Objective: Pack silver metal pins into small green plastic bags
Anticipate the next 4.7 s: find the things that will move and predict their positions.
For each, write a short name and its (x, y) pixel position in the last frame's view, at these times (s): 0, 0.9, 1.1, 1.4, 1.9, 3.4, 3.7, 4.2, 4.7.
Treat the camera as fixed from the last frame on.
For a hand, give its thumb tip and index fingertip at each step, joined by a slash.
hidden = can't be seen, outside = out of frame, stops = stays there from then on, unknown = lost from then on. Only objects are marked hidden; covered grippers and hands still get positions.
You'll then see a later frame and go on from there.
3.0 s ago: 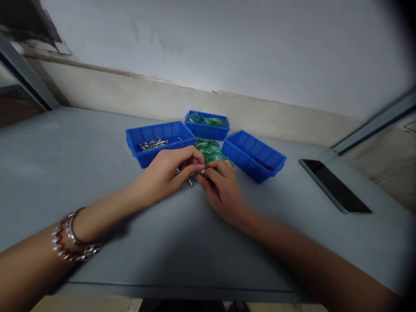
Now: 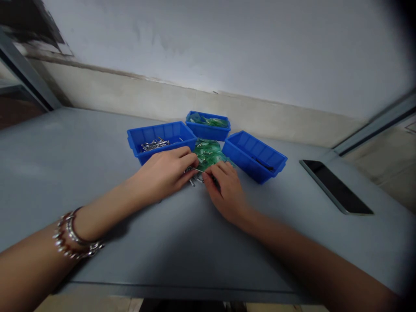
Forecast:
silver metal pin: (200, 171) (201, 168) (202, 170) (201, 166) (196, 143) hidden hidden hidden hidden
left hand: (196, 170)/(193, 170) (192, 167)/(189, 168) (191, 170)/(190, 171) (191, 162)/(189, 165) (187, 147)/(180, 153) (172, 145)/(163, 149) (173, 146)/(164, 150) (172, 151)/(163, 149) (170, 152)/(164, 150)
right hand: (204, 173)/(204, 183) (211, 169)/(208, 180) (211, 168)/(208, 179) (212, 169)/(209, 180) (207, 177)/(201, 177) (204, 187)/(200, 183) (204, 187)/(203, 185) (205, 185)/(204, 184) (206, 183)/(204, 184)

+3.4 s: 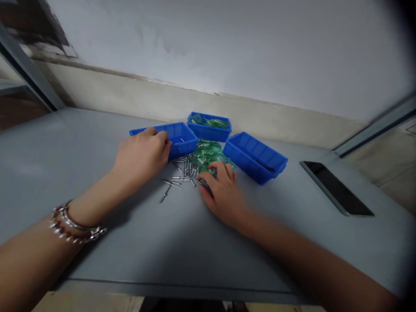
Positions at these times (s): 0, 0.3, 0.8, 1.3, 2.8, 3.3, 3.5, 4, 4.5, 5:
silver metal pin: hidden hidden hidden hidden (204, 174) (200, 167) (201, 167) (201, 164) (200, 168) (200, 167)
left hand: (170, 142)/(161, 146) (171, 143)/(163, 147) (170, 148)/(162, 146) (168, 149)/(163, 147) (173, 147)/(170, 139) (193, 166)/(193, 167) (193, 163)/(190, 167) (190, 161)/(189, 165) (192, 165)/(190, 169) (193, 161)/(191, 166)
right hand: (201, 184)/(198, 180) (201, 183)/(200, 182) (202, 182)/(202, 182) (203, 180)/(201, 181) (207, 174)/(199, 174) (209, 168)/(204, 172) (209, 168)/(203, 170) (210, 165)/(209, 179) (206, 169)/(204, 182) (203, 172)/(200, 182)

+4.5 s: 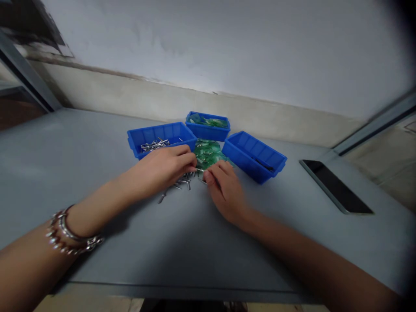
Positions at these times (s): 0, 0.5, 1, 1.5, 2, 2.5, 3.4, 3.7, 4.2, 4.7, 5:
silver metal pin: (200, 170) (201, 169) (201, 169) (201, 167) (201, 165) (172, 135) hidden hidden hidden hidden hidden
left hand: (192, 167)/(190, 171) (193, 163)/(191, 168) (193, 165)/(192, 170) (196, 162)/(195, 166) (193, 159)/(196, 164) (169, 135)/(165, 134) (185, 157)/(187, 152) (190, 187)/(191, 180) (187, 186)/(191, 184) (185, 182)/(191, 186) (185, 180)/(192, 183)
right hand: (207, 171)/(205, 185) (203, 174)/(201, 184) (205, 172)/(202, 182) (205, 171)/(200, 176) (206, 171)/(203, 174) (208, 175)/(206, 177) (205, 178)/(200, 182) (203, 176)/(199, 182) (200, 176)/(197, 183) stops

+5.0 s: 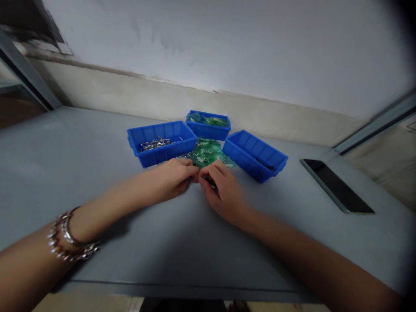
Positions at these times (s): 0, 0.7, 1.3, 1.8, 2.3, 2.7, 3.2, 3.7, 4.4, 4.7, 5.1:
silver metal pin: hidden (203, 172) (201, 168) (204, 170) (206, 165) (211, 173) (210, 172) (209, 171) (190, 139) hidden hidden
left hand: (188, 181)/(194, 184) (195, 164)/(204, 165) (198, 169)/(196, 171) (196, 169)/(192, 173) (201, 164)/(195, 168) (206, 168)/(202, 173) (205, 169)/(201, 171) (202, 167)/(199, 170) (185, 140)/(177, 150) (164, 134)/(156, 137) (163, 140)/(157, 142)
right hand: (202, 177)/(199, 185) (205, 174)/(201, 172) (209, 170)/(206, 180) (212, 168)/(215, 183) (213, 163)/(218, 178) (218, 172)/(220, 183) (220, 177)/(219, 183) (220, 176)/(219, 181) (223, 178)/(221, 182) (221, 186)/(218, 190) (220, 187)/(216, 191)

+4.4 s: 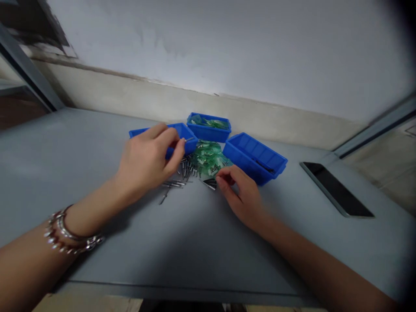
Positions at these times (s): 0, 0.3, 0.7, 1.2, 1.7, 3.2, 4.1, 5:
silver metal pin: hidden hidden hidden hidden hidden (202, 185) (205, 178) (206, 178)
left hand: (182, 141)/(174, 150) (162, 135)/(154, 137) (161, 141)/(155, 142) (161, 145)/(156, 146) (162, 146)/(157, 146) (198, 188)/(197, 186) (199, 179)/(194, 182) (199, 175)/(197, 178)
right hand: (218, 178)/(217, 183) (217, 186)/(214, 190) (216, 188)/(212, 191) (215, 189)/(210, 193) (213, 191)/(211, 190) (210, 182)/(207, 186) (211, 179)/(208, 183) (213, 179)/(211, 185)

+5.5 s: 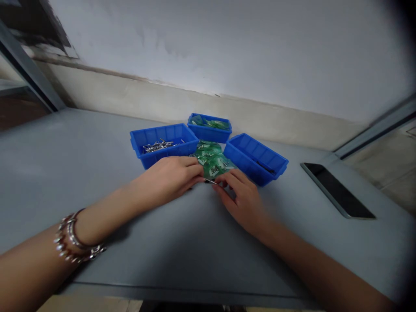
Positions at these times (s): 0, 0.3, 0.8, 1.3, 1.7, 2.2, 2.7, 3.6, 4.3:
silver metal pin: (210, 181) (210, 180) (198, 145) hidden hidden hidden hidden hidden hidden
left hand: (203, 178)/(199, 181) (204, 177)/(203, 180) (190, 148)/(186, 149) (162, 131)/(157, 129) (165, 141)/(159, 139) (180, 186)/(184, 171) (172, 195)/(178, 191) (188, 177)/(194, 181) (192, 178)/(195, 182)
right hand: (217, 183)/(214, 186) (217, 183)/(214, 186) (217, 190)/(213, 182) (220, 195)/(214, 186) (218, 199)/(210, 186) (219, 192)/(213, 180) (216, 193)/(213, 184) (215, 192)/(209, 183) (213, 191)/(208, 182)

